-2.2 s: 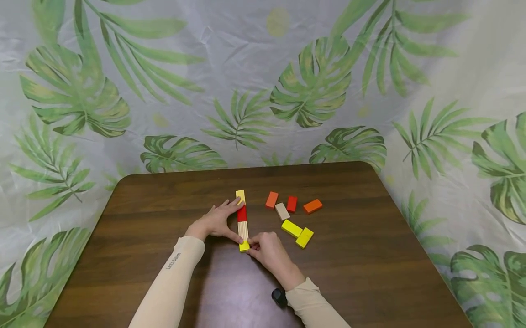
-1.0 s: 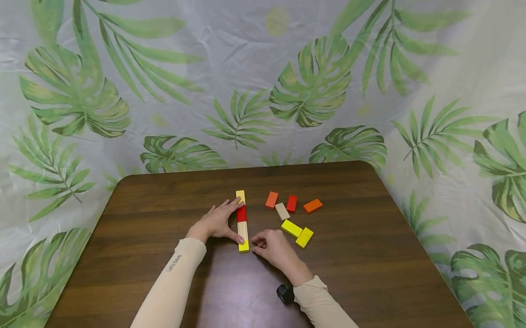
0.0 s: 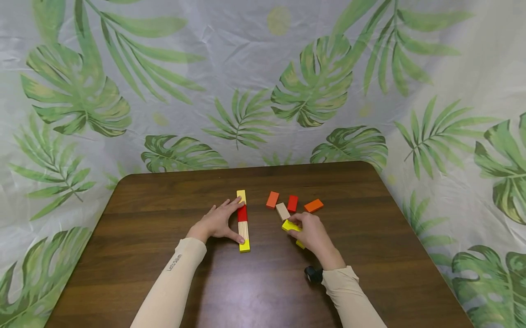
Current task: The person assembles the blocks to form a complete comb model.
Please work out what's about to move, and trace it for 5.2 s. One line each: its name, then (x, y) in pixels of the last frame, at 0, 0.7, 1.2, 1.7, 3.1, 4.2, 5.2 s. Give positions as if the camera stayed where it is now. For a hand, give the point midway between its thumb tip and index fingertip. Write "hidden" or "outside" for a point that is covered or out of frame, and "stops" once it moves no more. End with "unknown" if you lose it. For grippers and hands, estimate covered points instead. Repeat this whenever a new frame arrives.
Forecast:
yellow wooden block: (292, 228) (291, 230) (286, 231) (285, 230) (280, 234) (260, 251) (253, 263)
right hand: (293, 226) (296, 228) (291, 234) (290, 231) (287, 235) (267, 252) (261, 263)

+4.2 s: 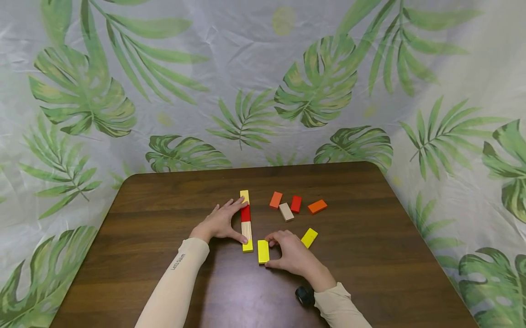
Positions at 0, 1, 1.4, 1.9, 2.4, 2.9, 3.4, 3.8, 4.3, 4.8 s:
yellow wooden block: (263, 251) (256, 263) (252, 263) stops
right hand: (270, 252) (264, 263) (260, 263) (258, 263) (256, 262) (256, 263) (257, 264) (256, 264) (257, 264) (261, 257)

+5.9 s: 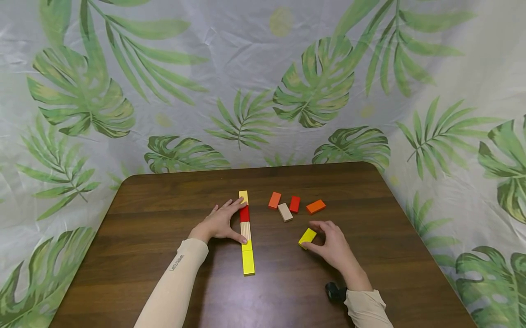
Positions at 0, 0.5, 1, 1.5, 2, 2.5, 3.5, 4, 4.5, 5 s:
yellow wooden block: (307, 238) (307, 238) (307, 238) (307, 238) (306, 239) (295, 245) (266, 269) (258, 278) (253, 284) (251, 286)
right hand: (311, 232) (315, 236) (314, 239) (314, 240) (313, 240) (302, 246) (273, 270) (265, 276) (260, 282) (258, 284)

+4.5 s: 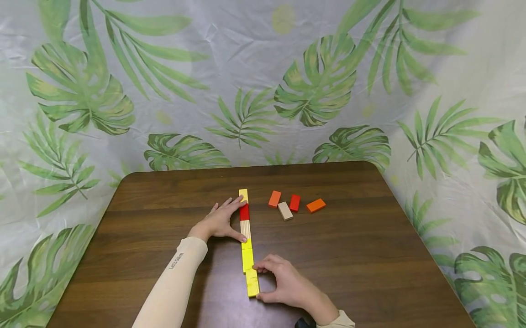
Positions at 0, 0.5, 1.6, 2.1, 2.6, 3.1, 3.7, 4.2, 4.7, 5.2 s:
right hand: (260, 281) (258, 283) (257, 284) (256, 286) (257, 286) (255, 286) (255, 286) (272, 253) (288, 207) (282, 196)

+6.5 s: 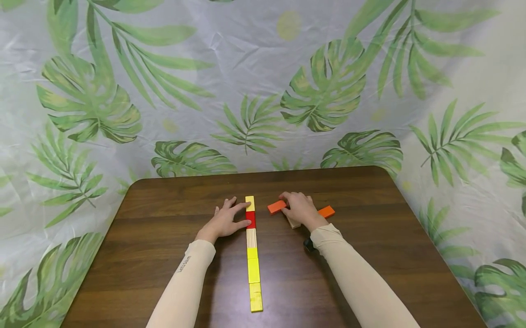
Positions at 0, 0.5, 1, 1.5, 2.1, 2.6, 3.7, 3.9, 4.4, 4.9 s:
salmon-orange wooden block: (277, 207) (274, 204) (269, 198) (264, 199) stops
right hand: (285, 203) (284, 205) (279, 198) (274, 198) (272, 197) (274, 197) (299, 206) (300, 208) (296, 212) (296, 213)

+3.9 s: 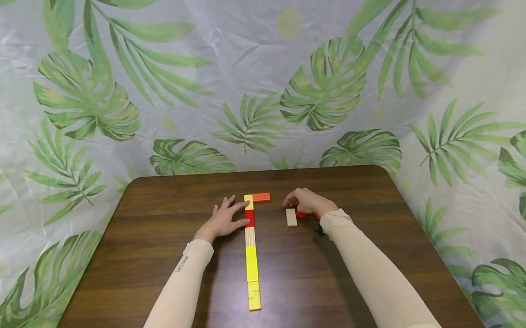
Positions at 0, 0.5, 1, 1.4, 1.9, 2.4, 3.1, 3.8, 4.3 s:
unpainted wooden block: (291, 217) (291, 217) (289, 218) (287, 218) (284, 216) (282, 215) (274, 211) (267, 210) (264, 210)
right hand: (299, 207) (295, 211) (295, 212) (295, 212) (293, 214) (293, 213) (285, 210) (279, 210) (275, 210)

